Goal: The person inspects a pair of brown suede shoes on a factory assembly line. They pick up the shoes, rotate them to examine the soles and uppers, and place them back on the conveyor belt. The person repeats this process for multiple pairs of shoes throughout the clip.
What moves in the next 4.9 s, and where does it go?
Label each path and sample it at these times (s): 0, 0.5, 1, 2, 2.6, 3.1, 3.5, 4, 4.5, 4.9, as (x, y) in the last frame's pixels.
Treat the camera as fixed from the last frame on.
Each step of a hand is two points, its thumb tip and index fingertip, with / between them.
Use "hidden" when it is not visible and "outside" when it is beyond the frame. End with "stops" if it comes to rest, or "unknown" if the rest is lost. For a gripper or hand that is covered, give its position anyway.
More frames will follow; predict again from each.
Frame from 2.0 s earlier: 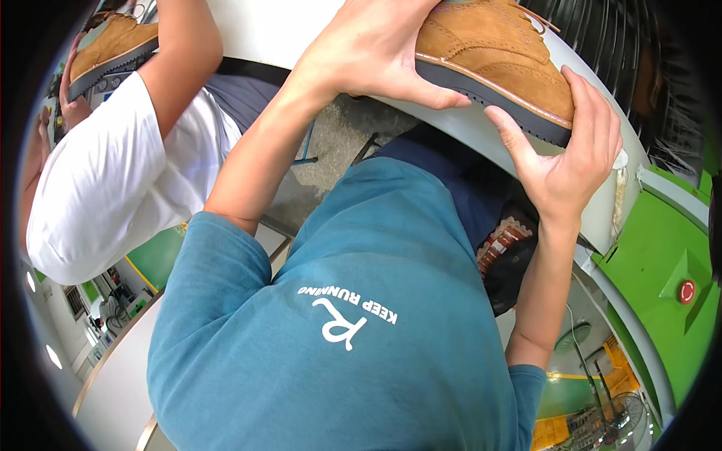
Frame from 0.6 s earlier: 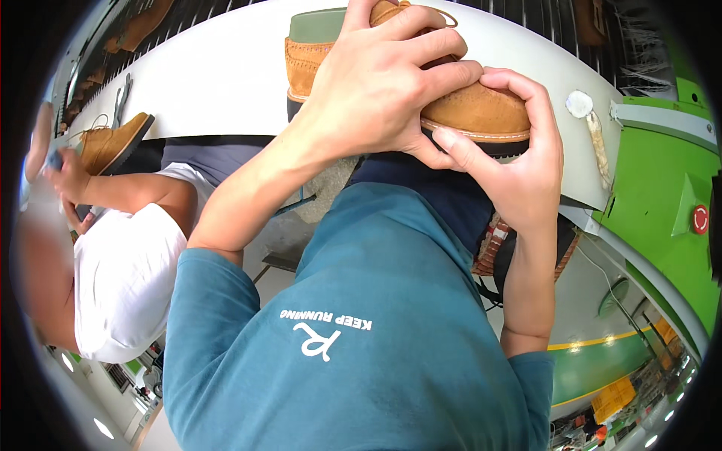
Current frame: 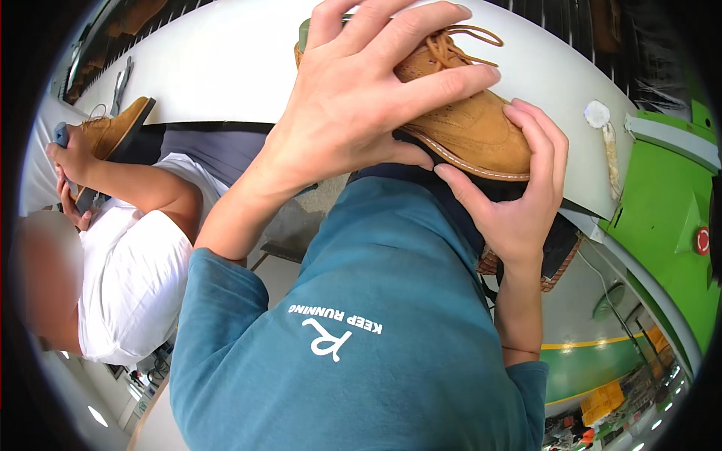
brown suede shoe with black sole: (434, 110) (433, 96) (436, 95) (439, 96) (445, 87) (478, 64) (445, 83) (469, 80) (466, 89) (460, 90)
left hand: (439, 116)/(486, 62) (438, 123)/(475, 63) (450, 128)/(489, 68) (445, 134)/(487, 62) (462, 150)/(510, 90) outside (275, 5)/(360, 14) (443, 60)/(412, 4) (474, 140)/(485, 14) (470, 143)/(481, 21)
right hand: (451, 165)/(508, 106) (460, 152)/(506, 91) (467, 163)/(509, 89) (486, 171)/(516, 101) (484, 173)/(548, 92) (572, 112)/(564, 73) (545, 88)/(553, 65) (539, 77)/(555, 56) (486, 134)/(555, 65) (478, 156)/(564, 73)

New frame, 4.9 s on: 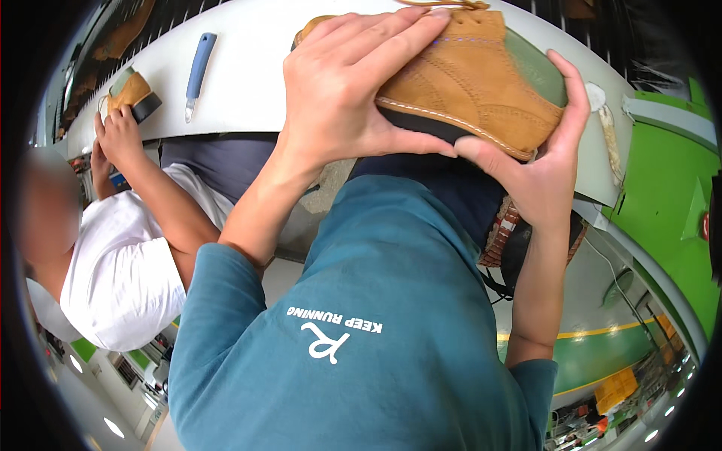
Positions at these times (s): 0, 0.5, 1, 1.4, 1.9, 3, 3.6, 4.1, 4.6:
brown suede shoe with black sole: (440, 81) (444, 83) (319, 65) (259, 141) (425, 75) (497, 46) (393, 38) (398, 37) (404, 42)
left hand: (455, 135)/(454, 8) (430, 139)/(424, 9) (344, 165)/(186, 55) (328, 137)/(154, 161) (349, 83)/(241, 15) unknown
right hand: (465, 148)/(550, 55) (489, 170)/(552, 55) (319, 189)/outside (304, 227)/(322, 107) (476, 124)/(492, 73) (435, 161)/(498, 111) outside/(501, 10) outside outside/(464, 2)

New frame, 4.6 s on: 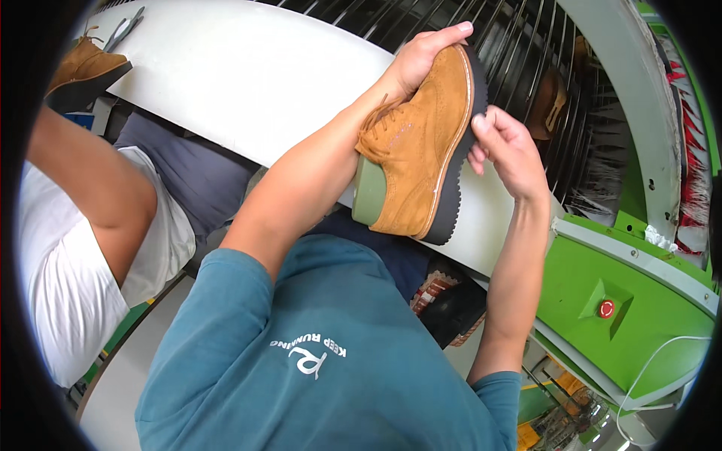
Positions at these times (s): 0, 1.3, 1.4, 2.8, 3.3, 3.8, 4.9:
brown suede shoe with black sole: (423, 147) (502, 187) (507, 192) hidden hidden hidden hidden
black rubber sole with tan rim: hidden (686, 131) (686, 131) (686, 131) (686, 131) hidden (482, 191)
left hand: (465, 27)/(468, 59) (549, 115)/(545, 73) (545, 131)/(544, 74) unknown
right hand: (474, 114)/(483, 139) (413, 242)/(503, 212) (417, 250)/(507, 218) (570, 206)/(595, 190) (676, 120)/(693, 135) unknown

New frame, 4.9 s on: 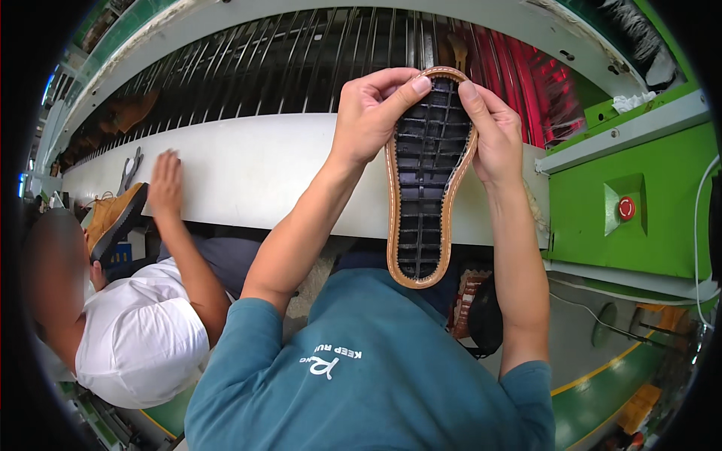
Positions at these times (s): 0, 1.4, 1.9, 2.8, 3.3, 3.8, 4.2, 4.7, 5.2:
black rubber sole with tan rim: (429, 175) (408, 217) (381, 145) (402, 143) (404, 142) (335, 158) (350, 160) (362, 160) (400, 141)
brown suede shoe upper on green last: (453, 52) (477, 134) (458, 168) (487, 178) (505, 197) (499, 189) stops
left hand: (426, 85)/(428, 79) (409, 216)/(400, 182) (378, 79)/(379, 77) (401, 62)/(411, 70) (398, 55)/(412, 68) (299, 51)/(343, 100) (292, 52)/(342, 97) (295, 44)/(358, 72) (381, 66)/(379, 76)
right hand: (464, 89)/(449, 81) (519, 158)/(495, 146) (507, 185)/(496, 177) (452, 229)/(512, 196) (481, 241)/(502, 205) (465, 233)/(492, 206) (475, 231)/(498, 204) (480, 228)/(499, 200) (489, 225)/(499, 195)

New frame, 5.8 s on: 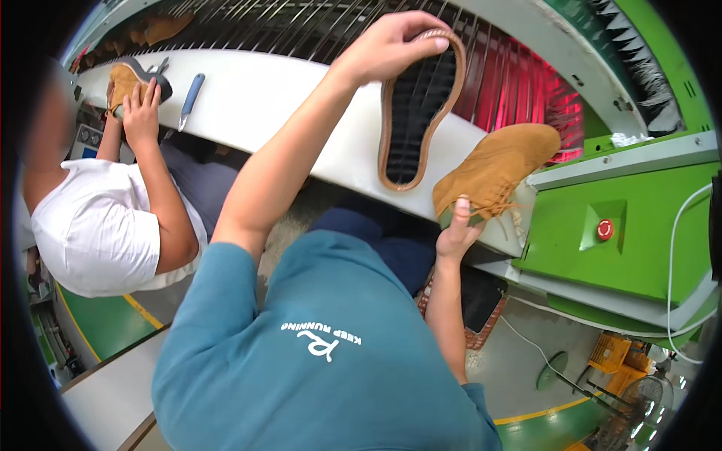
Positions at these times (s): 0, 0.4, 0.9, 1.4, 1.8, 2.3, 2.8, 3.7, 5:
black rubber sole with tan rim: (417, 109) (416, 113) (414, 109) (402, 95) (401, 83) stops
brown suede shoe upper on green last: (493, 171) (486, 170) (467, 169) (435, 169) (416, 149) (414, 151) (413, 152) (412, 152) (407, 162)
left hand: (446, 46)/(445, 34) (441, 67)/(446, 46) (438, 75)/(448, 51) (436, 92)/(444, 50) (440, 125)/(441, 51) (434, 122)/(433, 50) (433, 122)/(433, 53) (436, 119)/(431, 56) (436, 121)/(427, 63)
right hand: (461, 199)/(474, 180) (450, 200)/(469, 180) (416, 219)/(465, 185) (387, 228)/(430, 182) (376, 228)/(416, 180) (372, 230)/(414, 178) (372, 231)/(415, 177) (371, 231)/(414, 178) (367, 238)/(412, 184)

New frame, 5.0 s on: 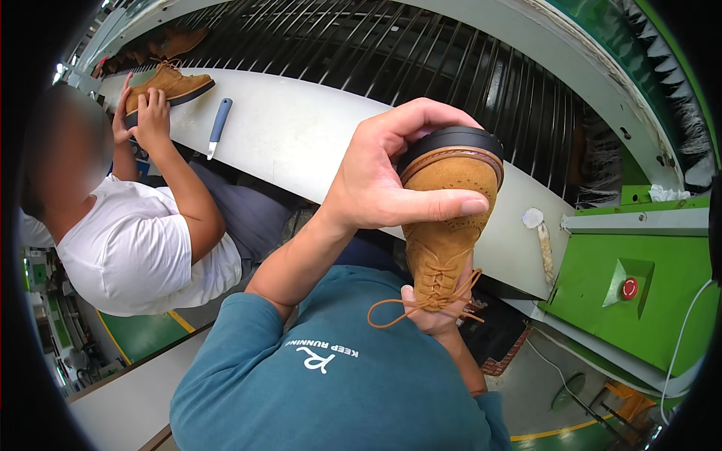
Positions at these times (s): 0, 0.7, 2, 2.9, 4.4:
black rubber sole with tan rim: (446, 152) (446, 152) (490, 175) (478, 165) (450, 160)
brown suede shoe upper on green last: (446, 231) (444, 231) (512, 211) (508, 201) (486, 203)
left hand: (480, 207)/(475, 130) (461, 227)/(488, 139) (482, 200)/(485, 159) (478, 176)/(477, 153) (455, 185)/(453, 134)

